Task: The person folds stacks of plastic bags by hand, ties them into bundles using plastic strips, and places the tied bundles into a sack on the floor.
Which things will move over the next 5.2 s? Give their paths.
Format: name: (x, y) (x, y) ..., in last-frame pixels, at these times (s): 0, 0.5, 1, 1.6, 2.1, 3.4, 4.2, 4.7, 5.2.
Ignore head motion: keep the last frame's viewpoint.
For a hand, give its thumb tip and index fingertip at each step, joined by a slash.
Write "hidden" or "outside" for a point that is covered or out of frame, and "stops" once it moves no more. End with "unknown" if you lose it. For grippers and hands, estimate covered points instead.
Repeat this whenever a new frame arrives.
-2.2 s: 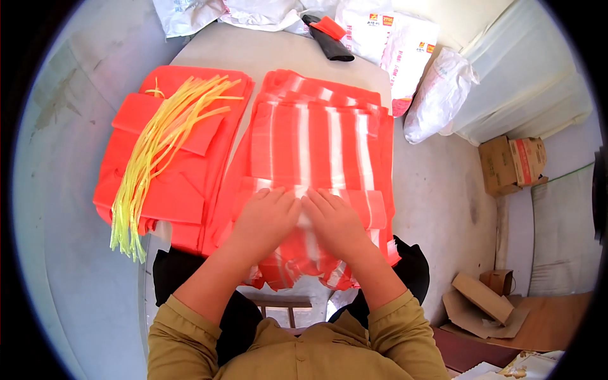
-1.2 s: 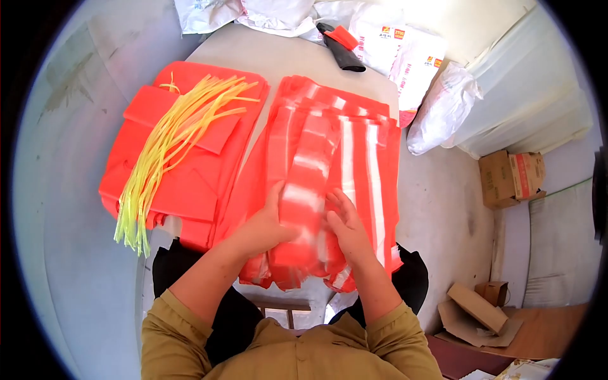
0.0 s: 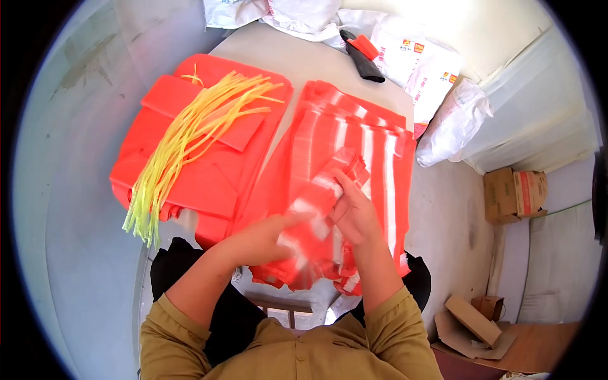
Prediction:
red-and-white striped plastic bag bundle: (318, 207) (317, 207) (330, 227) (332, 236) (351, 225) (314, 222) (302, 227) stops
yellow plastic strip: hidden hidden hidden hidden (278, 181) (356, 220) (314, 198) (313, 196) (315, 209)
left hand: (291, 254)/(312, 217) (291, 254)/(312, 229) (312, 275)/(324, 249) (212, 178)/(203, 159) (276, 186)/(279, 189) (295, 205)/(287, 192) (303, 205)/(309, 197) (306, 200)/(305, 194) (305, 208)/(303, 202)
right hand: (347, 180)/(332, 168) (371, 179)/(379, 168) (329, 223)/(363, 201) (343, 226)/(367, 206) (359, 226)/(387, 193) (382, 214)/(371, 219) (316, 207)/(308, 191) (319, 210)/(313, 194) (318, 210)/(316, 208)

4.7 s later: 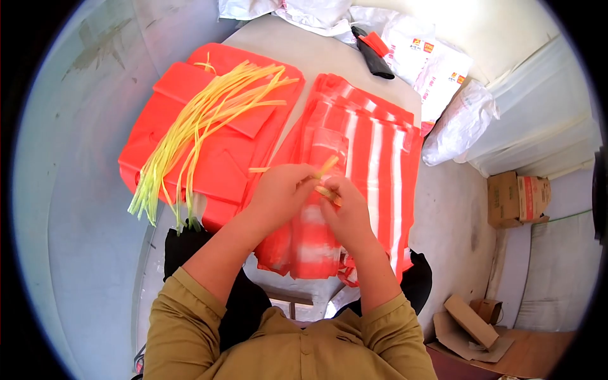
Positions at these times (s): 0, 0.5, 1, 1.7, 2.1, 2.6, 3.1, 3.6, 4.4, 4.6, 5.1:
yellow plastic strip: (323, 182) (325, 196) (317, 195) (309, 194) (313, 194) (324, 173) (335, 198) (325, 181) (317, 195) (316, 197) (314, 200)
left hand: (316, 185)/(316, 181) (315, 194)/(313, 188) (291, 188)/(286, 186) (287, 189)/(281, 190) (307, 201)/(301, 207) (311, 195)/(316, 193) (311, 196)/(315, 184) (315, 193)/(309, 195) (309, 192)/(306, 193) (309, 193)/(308, 194) (295, 182)/(289, 180)
right hand: (328, 197)/(323, 180) (327, 197)/(326, 194) (341, 195)/(340, 181) (323, 183)/(322, 200) (312, 203)/(314, 199) (313, 201)/(314, 195) (315, 196)/(314, 193) (321, 197)/(317, 182) (322, 198)/(319, 186) (322, 204)/(316, 192) (328, 216)/(323, 207)

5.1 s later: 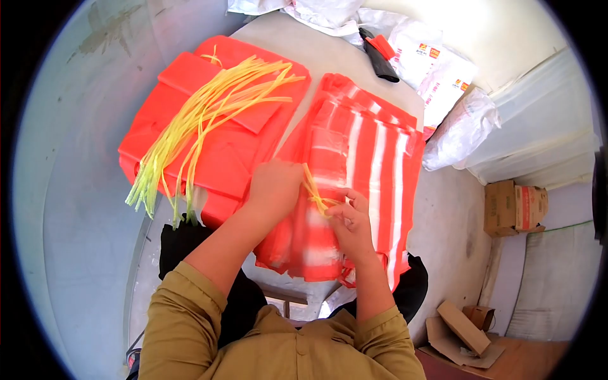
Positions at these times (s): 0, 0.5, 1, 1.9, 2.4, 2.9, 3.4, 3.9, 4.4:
red-and-white striped plastic bag bundle: (322, 204) (330, 210) (333, 225) (363, 226) (367, 230) (377, 257) (465, 305) (376, 310) (386, 307)
yellow plastic strip: (316, 199) (322, 200) (330, 212) (388, 215) (364, 218) (371, 243) (462, 304) (373, 311) (380, 312)
left hand: (299, 179)/(292, 177) (314, 214)/(312, 200) (333, 232)/(331, 207) (331, 259)/(332, 232) (337, 263)/(339, 238) (353, 298)/(350, 267) (332, 315)/(336, 303) (299, 301)/(295, 293) (287, 292)/(283, 285)
right hand: (330, 216)/(325, 206) (352, 199)/(361, 178) (353, 209)/(364, 190) (343, 211)/(350, 190) (400, 214)/(408, 201) (370, 269)/(386, 244) (456, 322)/(469, 304) (363, 323)/(369, 318) (365, 325)/(378, 316)

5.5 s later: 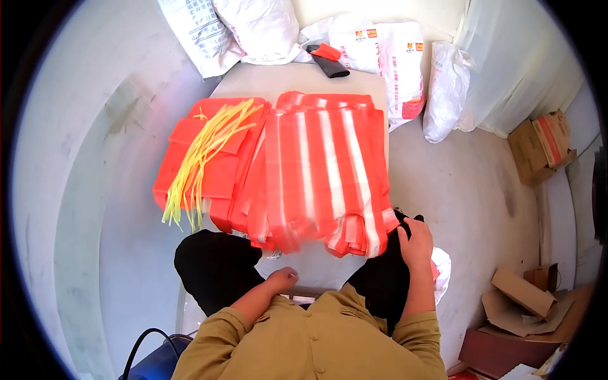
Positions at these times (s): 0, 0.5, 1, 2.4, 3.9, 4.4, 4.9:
left hand: (298, 278)/(295, 275) (298, 277)/(296, 274) (300, 276)/(297, 274) (300, 274)/(298, 271) (273, 239)/(280, 236) (248, 202)/(260, 195) (250, 191)/(261, 184)
right hand: (402, 228)/(406, 220) (412, 234)/(416, 227) (421, 238)/(424, 232) (406, 232)/(409, 225) (326, 220)/(325, 214) (329, 209)/(328, 208) (330, 207)/(330, 204)

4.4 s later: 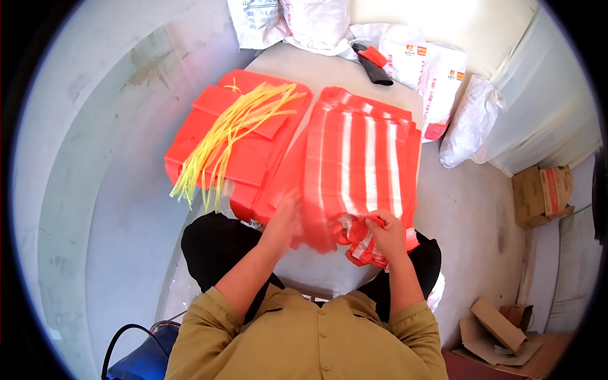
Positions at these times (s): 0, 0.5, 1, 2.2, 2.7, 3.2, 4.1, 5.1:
left hand: (287, 198)/(296, 191) (296, 187)/(303, 181) (316, 246)/(300, 216) (350, 226)/(360, 217) (352, 226)/(362, 218) (356, 217)/(363, 208) (345, 233)/(363, 226) (349, 234)/(363, 227)
right hand: (367, 220)/(366, 218) (369, 218)/(367, 215) (366, 235)/(364, 228) (364, 244)/(365, 236) (397, 222)/(402, 208) (416, 201)/(419, 192) (409, 239)/(414, 224) (367, 211)/(363, 195)

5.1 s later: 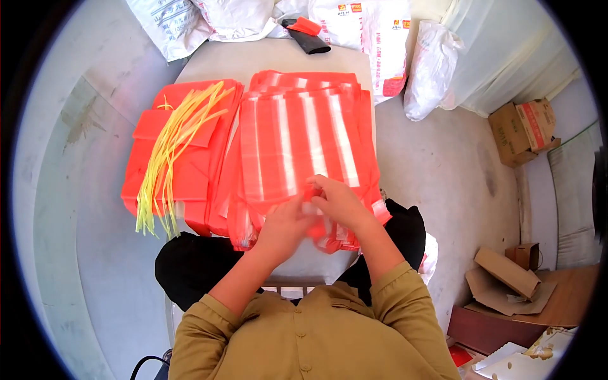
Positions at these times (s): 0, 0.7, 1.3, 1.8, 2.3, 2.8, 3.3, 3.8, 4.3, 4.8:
red-and-white striped plastic bag stack: (299, 154) (300, 156) (299, 154) (299, 151) (297, 156) (295, 170) (294, 167) (299, 168) (299, 169) (300, 182)
left hand: (303, 228)/(316, 217) (306, 223)/(312, 214) (303, 198)/(298, 190) (293, 215)/(299, 196) (274, 215)/(280, 200) (256, 208)/(249, 205) (253, 196)/(248, 200) (249, 196)/(240, 186) (242, 214)/(249, 198) (244, 199)/(245, 197)
right hand: (316, 199)/(309, 181) (315, 201)/(308, 178) (327, 218)/(317, 205) (328, 210)/(314, 198) (324, 207)/(314, 196) (320, 189)/(322, 189) (329, 181)/(332, 173) (355, 212)/(347, 197) (357, 207)/(347, 194) (365, 196)/(366, 196)

